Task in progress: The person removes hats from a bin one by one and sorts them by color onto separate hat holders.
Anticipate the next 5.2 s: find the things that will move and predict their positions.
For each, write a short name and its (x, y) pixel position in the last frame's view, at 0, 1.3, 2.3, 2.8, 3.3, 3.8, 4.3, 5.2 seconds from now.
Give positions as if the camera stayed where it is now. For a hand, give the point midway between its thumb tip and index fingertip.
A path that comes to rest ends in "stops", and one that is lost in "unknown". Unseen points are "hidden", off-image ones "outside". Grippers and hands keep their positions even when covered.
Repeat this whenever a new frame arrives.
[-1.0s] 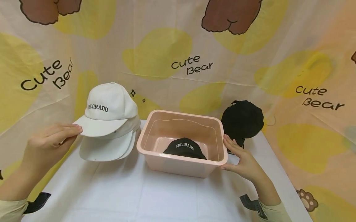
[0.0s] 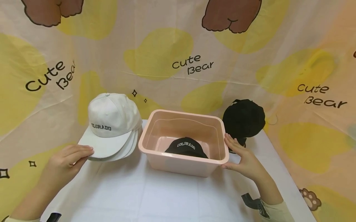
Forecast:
left hand: (89, 155) (102, 136) (139, 145) (142, 145) stops
right hand: (222, 153) (221, 153) (221, 153) (221, 153) (223, 148) (217, 133) (198, 130) (185, 151)

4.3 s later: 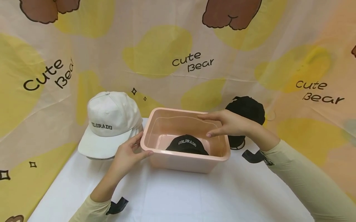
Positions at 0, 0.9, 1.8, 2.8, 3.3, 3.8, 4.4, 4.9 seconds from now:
black COLORADO cap: (187, 145) (187, 145) (186, 146) (189, 138) (187, 129) (190, 115) (201, 95) (219, 81)
right hand: (200, 128) (187, 149) (187, 151) (191, 130) (199, 114) (211, 100) (232, 86) (251, 77)

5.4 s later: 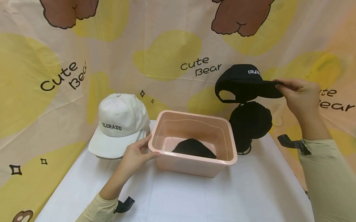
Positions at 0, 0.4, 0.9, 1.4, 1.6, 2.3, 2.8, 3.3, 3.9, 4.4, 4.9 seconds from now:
black COLORADO cap: (243, 83) (252, 84) (257, 91) (254, 104) (252, 106) (254, 118) (253, 122) stops
right hand: (275, 83) (283, 86) (284, 97) (278, 114) (277, 118) (273, 133) (269, 144) (267, 145) (260, 129) (237, 121) (213, 124)

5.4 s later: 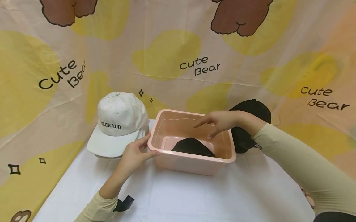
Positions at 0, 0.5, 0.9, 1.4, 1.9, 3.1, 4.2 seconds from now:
plain black cap: (192, 147) (192, 147) (192, 147) (192, 147) (193, 148) (193, 146) (194, 137)
right hand: (198, 134) (193, 145) (192, 151) (192, 154) (192, 157) (193, 146) (202, 122)

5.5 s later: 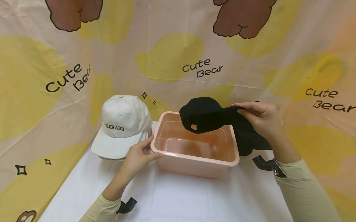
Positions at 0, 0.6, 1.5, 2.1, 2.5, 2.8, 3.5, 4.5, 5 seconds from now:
plain black cap: (205, 115) (216, 105) (243, 85) (249, 91) (251, 97) (252, 100) (254, 106) (255, 120) (254, 124)
right hand: (234, 110) (244, 103) (269, 84) (270, 89) (273, 98) (277, 104) (277, 118) (274, 138) (272, 144)

